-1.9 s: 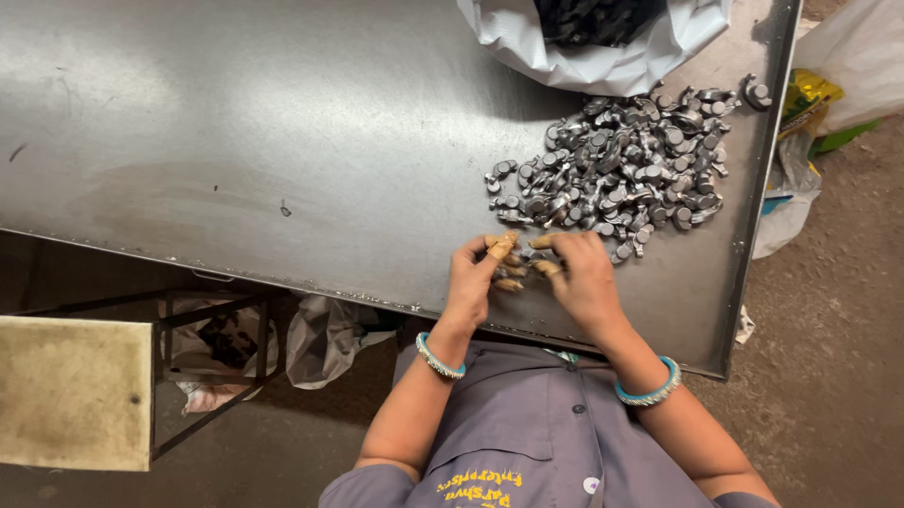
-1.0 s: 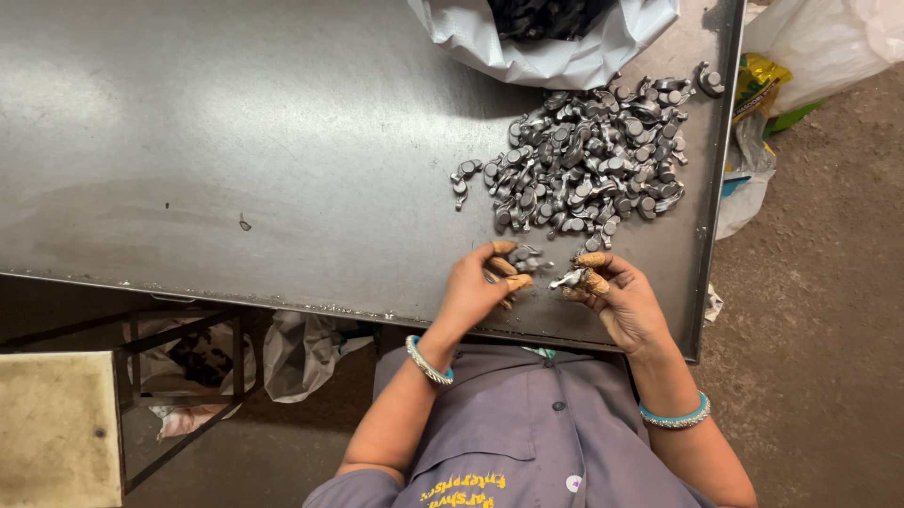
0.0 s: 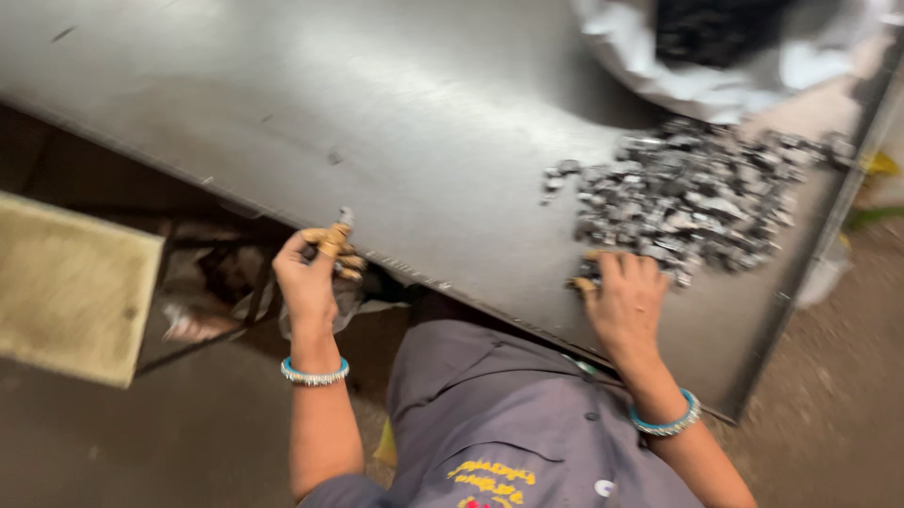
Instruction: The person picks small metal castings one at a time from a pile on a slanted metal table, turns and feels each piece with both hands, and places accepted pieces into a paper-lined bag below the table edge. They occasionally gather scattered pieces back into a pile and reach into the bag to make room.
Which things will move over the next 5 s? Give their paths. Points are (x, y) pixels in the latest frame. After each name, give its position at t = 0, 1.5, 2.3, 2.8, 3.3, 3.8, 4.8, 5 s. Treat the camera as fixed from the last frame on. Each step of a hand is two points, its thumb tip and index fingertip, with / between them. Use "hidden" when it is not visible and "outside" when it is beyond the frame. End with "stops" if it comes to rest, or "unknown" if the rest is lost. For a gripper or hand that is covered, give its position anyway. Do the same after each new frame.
small metal casting: hidden (592, 289) (610, 296) (587, 304) (310, 230) (292, 322) hidden hidden
handful of metal castings: hidden hidden (585, 273) (558, 288) hidden hidden (567, 291) (548, 270)
left hand: (342, 229)/(341, 234) (552, 261)/(544, 248) (577, 281)/(577, 273) (580, 287)/(579, 287) (290, 234)/(290, 235) (267, 299)/(261, 303) (567, 250)/(585, 267) (570, 236)/(578, 244)
right hand: (584, 285)/(600, 257) (578, 306)/(618, 270) (624, 307)/(621, 293) (596, 316)/(617, 297) (577, 288)/(605, 264) (618, 279)/(632, 268) (599, 289)/(607, 262) (624, 242)/(606, 209)

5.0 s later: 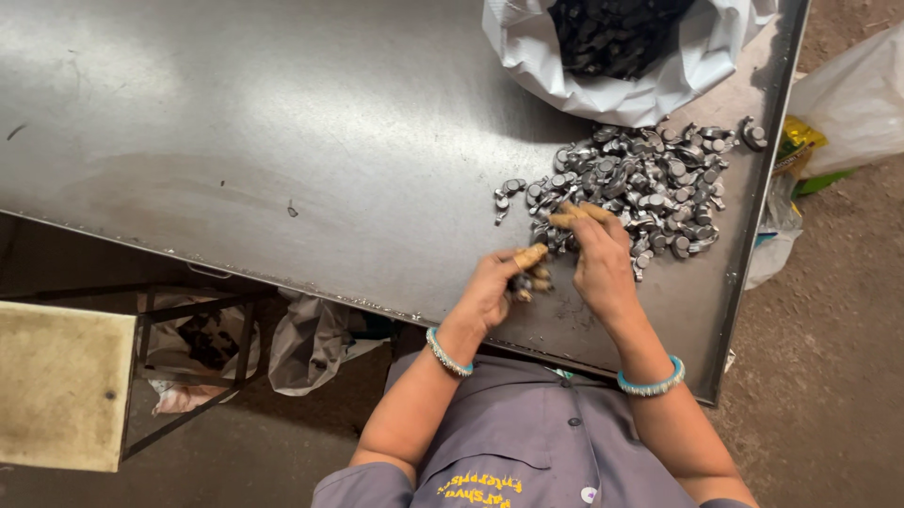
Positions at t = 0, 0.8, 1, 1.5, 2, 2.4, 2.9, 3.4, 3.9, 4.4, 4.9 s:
small metal casting: hidden (590, 298) (594, 301) (536, 321) (258, 340) (259, 377) hidden hidden hidden hidden hidden
handful of metal castings: (520, 284) (516, 254) (508, 264) (501, 307) (417, 312) (354, 316) (279, 321) (342, 303) (522, 271) (539, 305) (612, 139)
small metal casting: hidden hidden hidden hidden hidden hidden hidden (568, 263) (566, 289) (575, 282) hidden
left hand: (534, 248)/(544, 254) (536, 244)/(535, 225) (535, 257)/(538, 247) (532, 309)/(533, 303) (271, 311)/(267, 312) (264, 351)/(253, 350) (288, 294)/(290, 286) (362, 277)/(369, 274) (552, 269)/(552, 267) (550, 275)/(559, 274) (598, 103)/(617, 110)
right hand: (584, 246)/(561, 218) (602, 305)/(588, 281) (605, 309)/(589, 283) (552, 319)/(554, 285) (603, 281)/(606, 270) (605, 279)/(609, 266) (596, 280)/(599, 271) (576, 275)/(593, 258) (578, 301)/(592, 284) (598, 279)/(593, 279) (632, 277)/(631, 262)

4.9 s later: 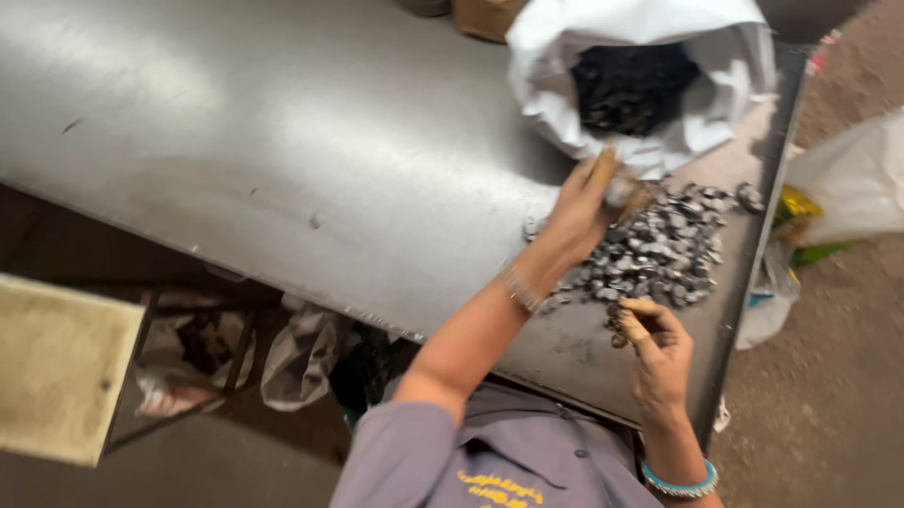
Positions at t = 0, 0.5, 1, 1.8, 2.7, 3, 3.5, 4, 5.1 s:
small white sack: (301, 358) (301, 358) (313, 358) (306, 358) (306, 359) (294, 359) (293, 360) (302, 359) (323, 365)
left hand: (608, 155)/(625, 163) (357, 267)/(350, 265) (284, 401)/(313, 386) (275, 411)/(296, 380) (292, 400)/(319, 397) (271, 389)/(303, 361) (264, 396)/(273, 369) (335, 346)/(313, 338) (380, 344)/(377, 347)
right hand: (630, 321)/(630, 307) (561, 302)/(554, 297) (428, 339)/(411, 279) (440, 324)/(426, 273) (452, 320)/(442, 267) (457, 315)/(446, 265) (476, 292)/(465, 261) (517, 277)/(506, 255) (428, 345)/(404, 282)

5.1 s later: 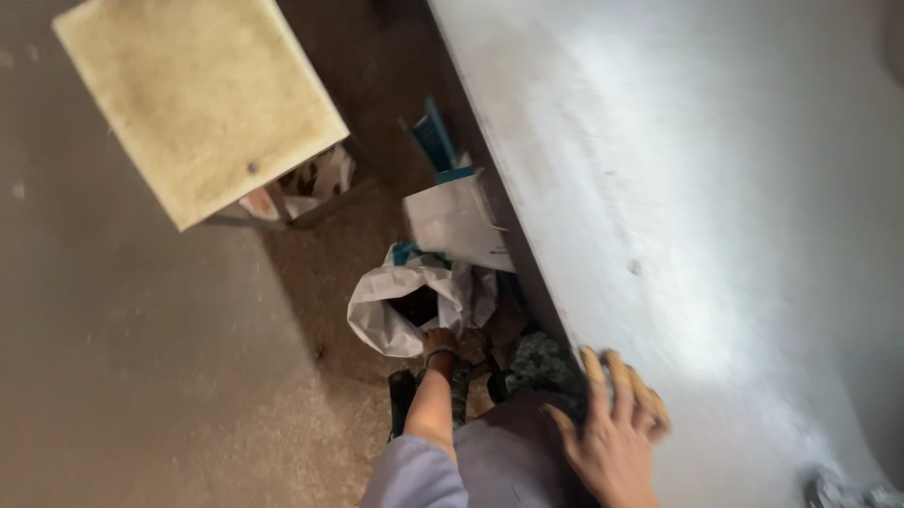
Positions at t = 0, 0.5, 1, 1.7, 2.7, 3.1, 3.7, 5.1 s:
small white sack: (410, 306) (452, 343) (534, 421) stops
pile of metal castings: (845, 492) (845, 492) outside (738, 468) (769, 457) (774, 454) (776, 447) (776, 447)
small metal casting: hidden hidden hidden hidden outside outside (637, 463) hidden
left hand: (458, 326)/(449, 322) (477, 341)/(471, 308) (700, 472)/(787, 425) (662, 411)/(745, 379) (668, 480)/(708, 479) (690, 460)/(728, 452) (667, 483)/(658, 487) (675, 473)/(677, 446)
right hand: (550, 418)/(591, 352) (582, 449)/(615, 405) outside (745, 430)/(783, 416) outside outside outside outside/(722, 500)

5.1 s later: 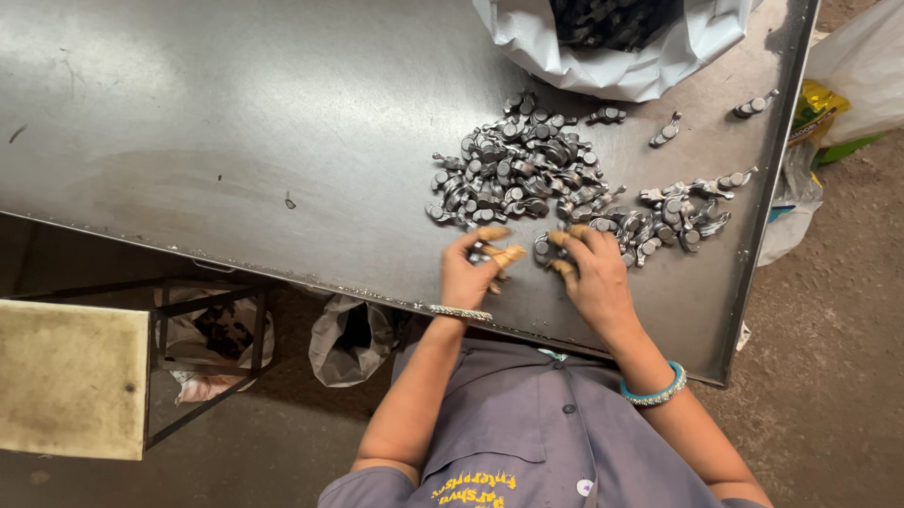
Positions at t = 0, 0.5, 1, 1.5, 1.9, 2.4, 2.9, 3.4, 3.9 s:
small metal casting: (544, 248) (572, 274) (510, 274) hidden hidden hidden hidden hidden hidden
small metal casting: hidden hidden hidden (574, 286) (581, 285) (506, 273) (535, 281) hidden hidden
small metal casting: hidden hidden hidden (532, 242) (532, 242) (539, 245) (568, 263) (565, 205) hidden
left hand: (515, 252)/(507, 234) (486, 246)/(475, 230) (504, 251)/(509, 254) (526, 273)/(514, 241) (530, 266)/(539, 264) (493, 262)/(507, 254) (524, 269)/(533, 260) (550, 182)/(556, 178) (555, 196)/(547, 170)
right hand: (556, 265)/(551, 234) (585, 283)/(585, 266) (540, 272)/(541, 244) (593, 291)/(586, 274) (594, 290)/(581, 270) (558, 262)/(559, 238) (585, 275)/(570, 261) (554, 282)/(568, 256) (548, 278)/(552, 257)

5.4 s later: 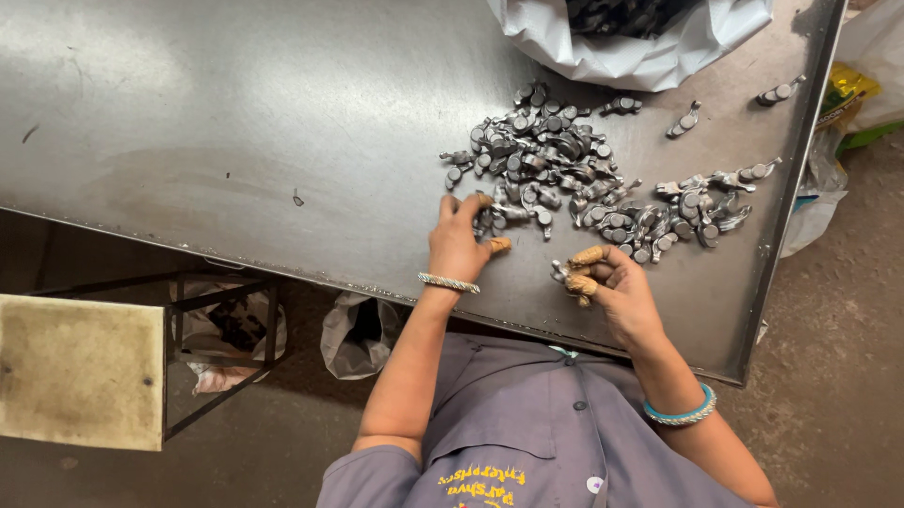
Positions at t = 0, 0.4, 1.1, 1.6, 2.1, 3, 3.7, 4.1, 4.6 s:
small metal casting: hidden hidden (565, 275) (605, 275) (575, 286) (294, 333) hidden hidden hidden
small metal casting: hidden hidden hidden hidden hidden hidden (552, 270) (552, 270) (600, 274)
left hand: (511, 244)/(489, 202) (539, 263)/(524, 237) (513, 270)/(506, 246) (556, 288)/(555, 264) (561, 290)/(564, 265) (305, 297)/(304, 312) (287, 271)/(287, 269) (527, 261)/(519, 237) (553, 265)/(552, 240)
right hand: (574, 277)/(576, 262) (595, 272)/(579, 264) (570, 286)/(573, 266) (618, 278)/(599, 268) (588, 294)/(587, 269) (625, 236)/(602, 222) (599, 268)/(599, 245) (578, 269)/(587, 249) (618, 279)/(610, 266)

